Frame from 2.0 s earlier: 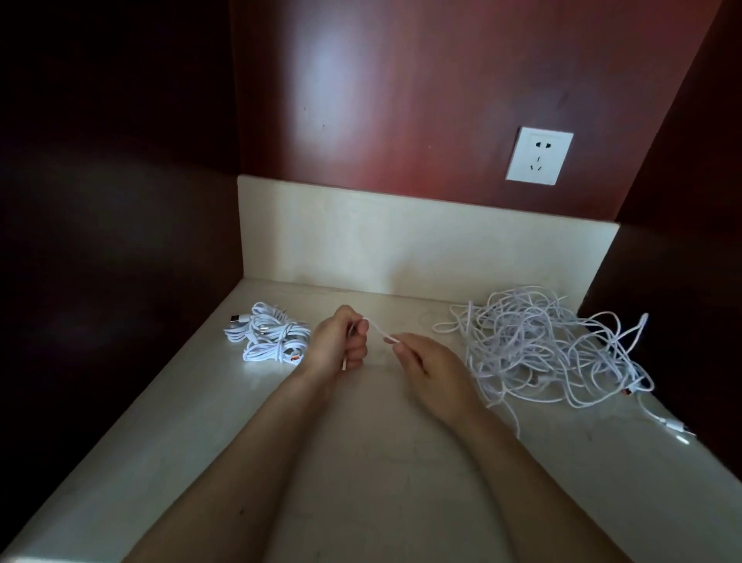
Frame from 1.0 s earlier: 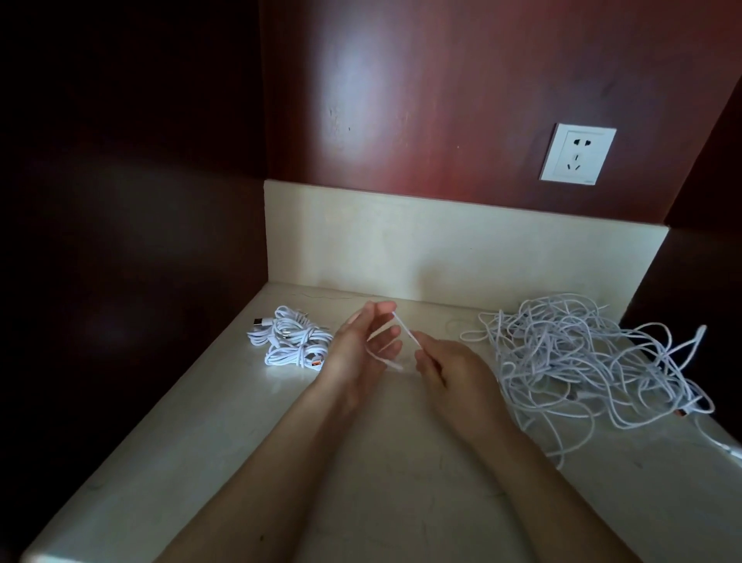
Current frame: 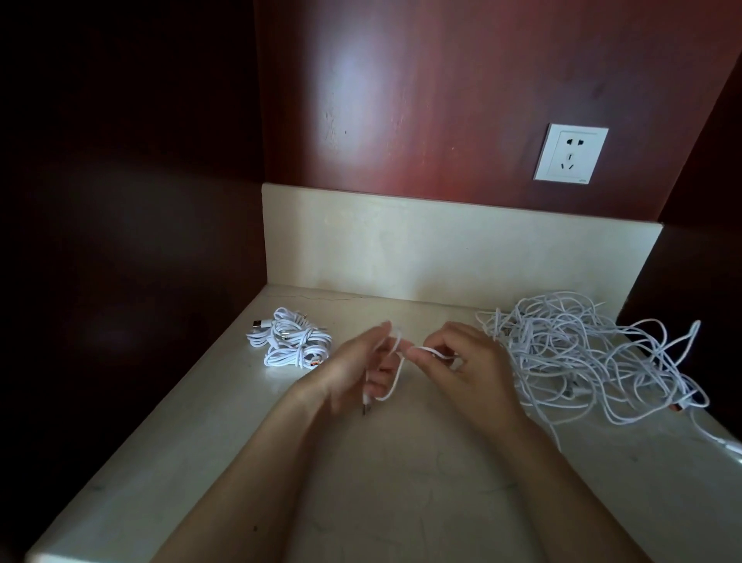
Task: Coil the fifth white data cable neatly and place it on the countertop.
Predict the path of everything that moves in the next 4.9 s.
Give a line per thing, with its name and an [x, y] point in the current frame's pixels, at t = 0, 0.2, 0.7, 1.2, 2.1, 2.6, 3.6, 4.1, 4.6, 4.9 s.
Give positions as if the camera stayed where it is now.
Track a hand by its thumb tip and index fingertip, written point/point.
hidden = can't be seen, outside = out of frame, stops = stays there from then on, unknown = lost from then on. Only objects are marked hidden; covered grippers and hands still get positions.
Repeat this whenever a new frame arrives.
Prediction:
white data cable: [398, 367] [397, 374] [405, 339] [351, 337] [408, 370] [378, 320] [389, 371] [398, 347] [351, 323] [275, 299]
left hand: [388, 318]/[408, 348] [414, 339]/[413, 374] [416, 328]/[420, 368] [324, 294]/[345, 306] [424, 320]/[421, 383] [387, 302]/[413, 316] [396, 309]/[406, 364] [420, 333]/[408, 368] [321, 285]/[349, 302] [287, 283]/[302, 306]
right hand: [410, 345]/[424, 357] [409, 345]/[406, 346] [433, 336]/[428, 333] [408, 353]/[396, 339] [422, 338]/[418, 344] [433, 341]/[423, 328] [413, 342]/[407, 353] [426, 342]/[423, 335] [419, 352]/[412, 353] [409, 362]/[405, 368]

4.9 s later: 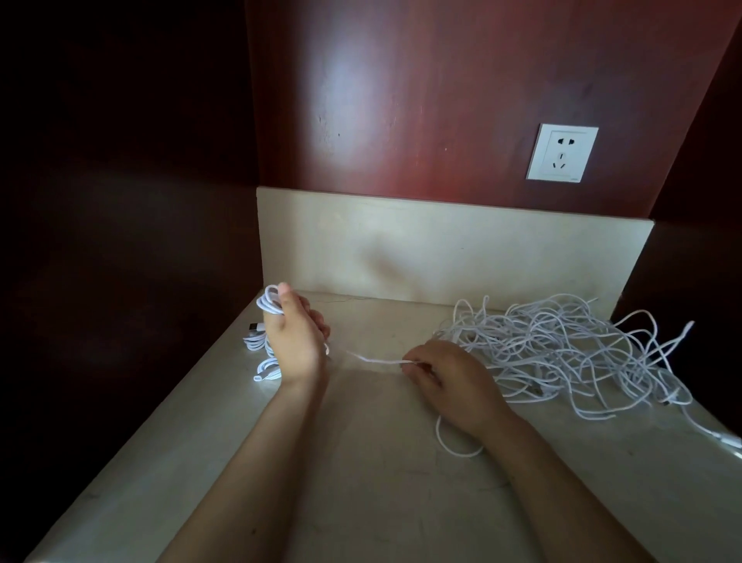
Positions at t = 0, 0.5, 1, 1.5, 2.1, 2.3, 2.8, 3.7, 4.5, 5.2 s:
white data cable: [271, 302] [394, 370] [376, 330] [297, 302] [403, 366] [398, 340] [361, 334] [398, 382] [374, 369] [375, 335]
left hand: [282, 286]/[298, 308] [401, 313]/[408, 379] [393, 314]/[408, 353] [307, 284]/[329, 306] [418, 311]/[415, 378] [432, 327]/[403, 362] [343, 282]/[368, 305] [430, 328]/[420, 389] [401, 325]/[402, 359] [393, 334]/[409, 341]
right hand: [406, 362]/[402, 369] [422, 333]/[433, 352] [422, 337]/[416, 343] [402, 359]/[401, 371] [420, 334]/[436, 346] [428, 331]/[424, 342] [402, 352]/[400, 366] [440, 323]/[435, 332] [447, 339]/[424, 335] [473, 329]/[464, 305]

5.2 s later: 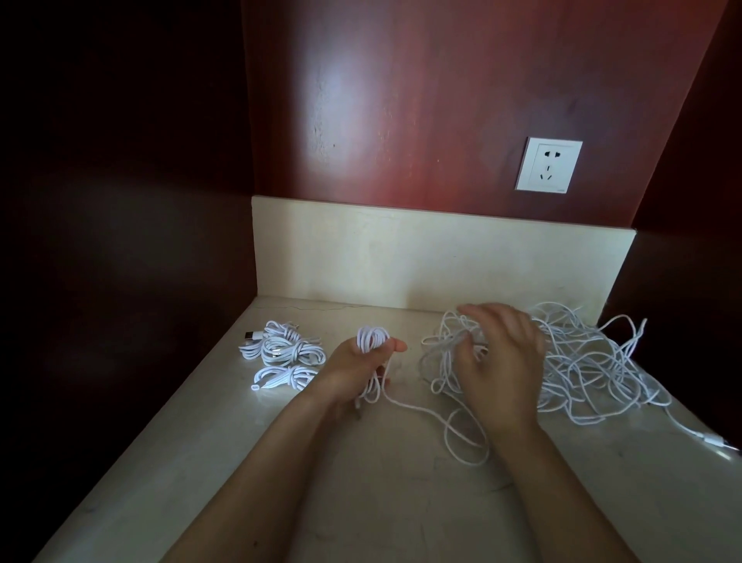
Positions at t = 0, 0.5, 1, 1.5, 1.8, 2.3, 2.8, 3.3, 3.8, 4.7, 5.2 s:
white data cable: [372, 342] [399, 360] [404, 377] [412, 357] [413, 354] [397, 365] [403, 377] [388, 353] [396, 378] [385, 382] [386, 348]
left hand: [390, 341]/[406, 348] [423, 380]/[454, 355] [413, 411]/[435, 396] [424, 363]/[413, 362] [425, 363]/[398, 351] [388, 334]/[373, 357] [399, 340]/[403, 371] [374, 313]/[361, 343] [400, 332]/[370, 359] [385, 339]/[378, 329] [356, 317]/[361, 315]
right hand: [468, 336]/[459, 311] [408, 347]/[401, 340] [405, 362]/[399, 358] [418, 345]/[413, 336] [425, 341]/[418, 332] [399, 354]/[402, 351] [403, 355]/[393, 356] [378, 366]/[383, 393] [404, 344]/[396, 356] [390, 366]/[385, 370] [377, 382]/[382, 396]

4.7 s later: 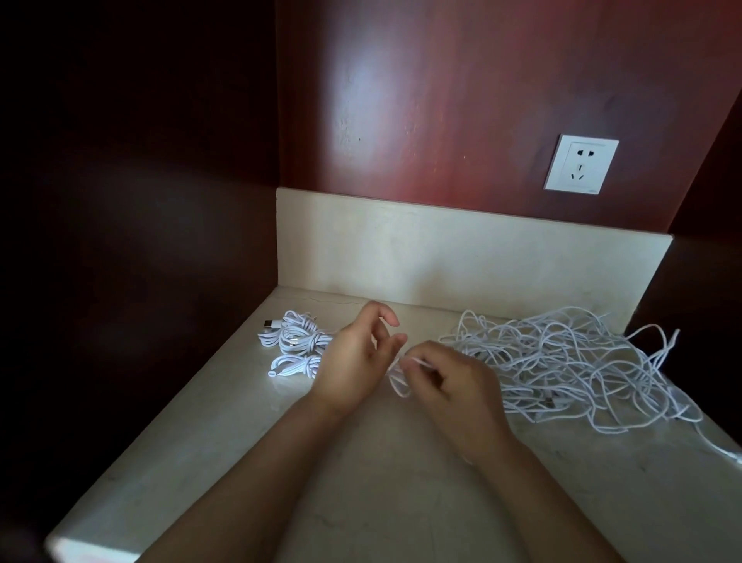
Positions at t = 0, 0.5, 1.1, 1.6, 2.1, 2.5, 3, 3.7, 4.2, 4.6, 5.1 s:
white data cable: [399, 376] [402, 343] [415, 385] [394, 351] [418, 389] [409, 356] [393, 371] [399, 338] [418, 339] [425, 336] [418, 345]
left hand: [402, 334]/[394, 323] [374, 310]/[378, 309] [410, 334]/[418, 332] [368, 305]/[374, 305] [414, 331]/[413, 331] [376, 311]/[385, 295] [382, 335]/[396, 319] [374, 330]/[380, 306] [393, 318]/[411, 312] [428, 339]/[424, 346] [420, 339]/[421, 341]
right hand: [405, 361]/[400, 365] [391, 376]/[396, 391] [429, 339]/[426, 351] [376, 396]/[388, 408] [420, 342]/[412, 351] [403, 367]/[388, 367] [393, 372]/[393, 372] [397, 367]/[396, 367] [423, 336]/[427, 372] [433, 342]/[428, 372] [432, 331]/[447, 379]

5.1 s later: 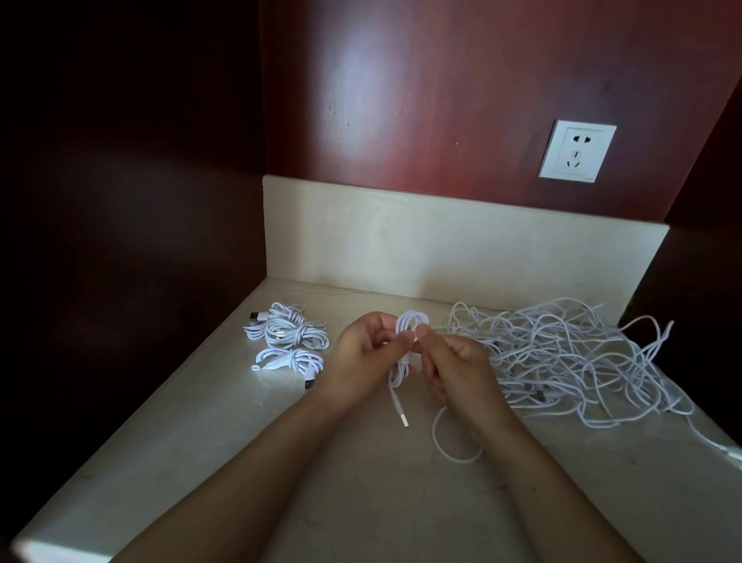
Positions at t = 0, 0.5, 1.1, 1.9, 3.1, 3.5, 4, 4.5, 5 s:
white data cable: [406, 339] [383, 343] [399, 335] [415, 337] [401, 338] [402, 352] [409, 350] [358, 372] [297, 384]
left hand: [408, 332]/[408, 334] [380, 320]/[380, 329] [394, 332]/[399, 330] [406, 345]/[418, 332] [411, 335]/[399, 350] [417, 346]/[406, 362] [417, 360]/[411, 355] [332, 386]/[345, 364] [258, 389]/[277, 375]
right hand: [420, 324]/[434, 373] [402, 348]/[400, 342] [398, 349]/[412, 340] [413, 345]/[415, 330] [418, 330]/[406, 340] [421, 329]/[414, 349] [432, 326]/[420, 351] [377, 378]/[376, 379] [323, 407]/[320, 399]

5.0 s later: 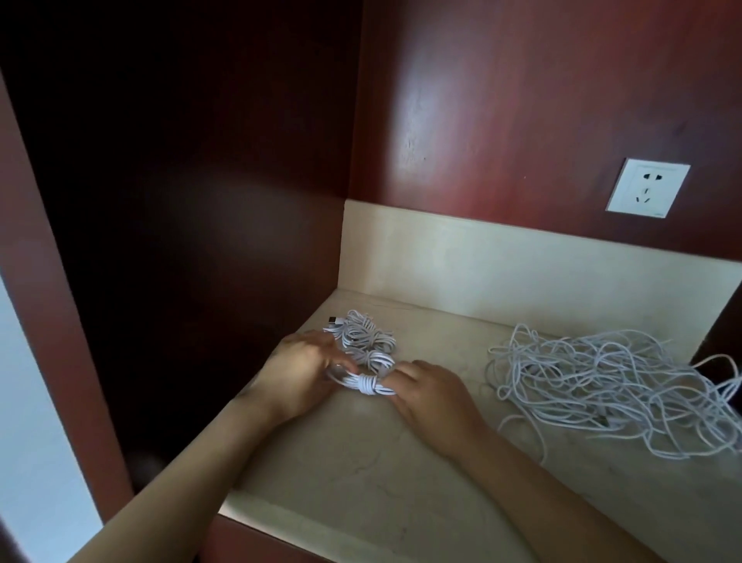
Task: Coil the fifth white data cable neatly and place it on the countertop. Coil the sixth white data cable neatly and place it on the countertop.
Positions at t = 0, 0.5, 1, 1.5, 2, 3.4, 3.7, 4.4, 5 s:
white data cable: [365, 383] [385, 391] [375, 378] stops
white data cable: hidden hidden hidden [621, 423] [621, 430] [452, 357] [448, 361] [418, 358] [442, 371]
left hand: [341, 379]/[357, 369] [373, 367]/[382, 363] [571, 419]/[594, 418] [612, 403]/[611, 399] [612, 397]/[599, 385] [462, 324]/[462, 360] [445, 330]/[453, 359] [369, 300]/[384, 293] [453, 341]/[458, 371]
right hand: [394, 402]/[392, 395] [444, 417]/[394, 385] [652, 452]/[616, 425] [654, 452]/[628, 448] [660, 443]/[642, 428] [474, 346]/[456, 333] [469, 356]/[452, 336] [455, 365]/[446, 369] [467, 352]/[459, 323]

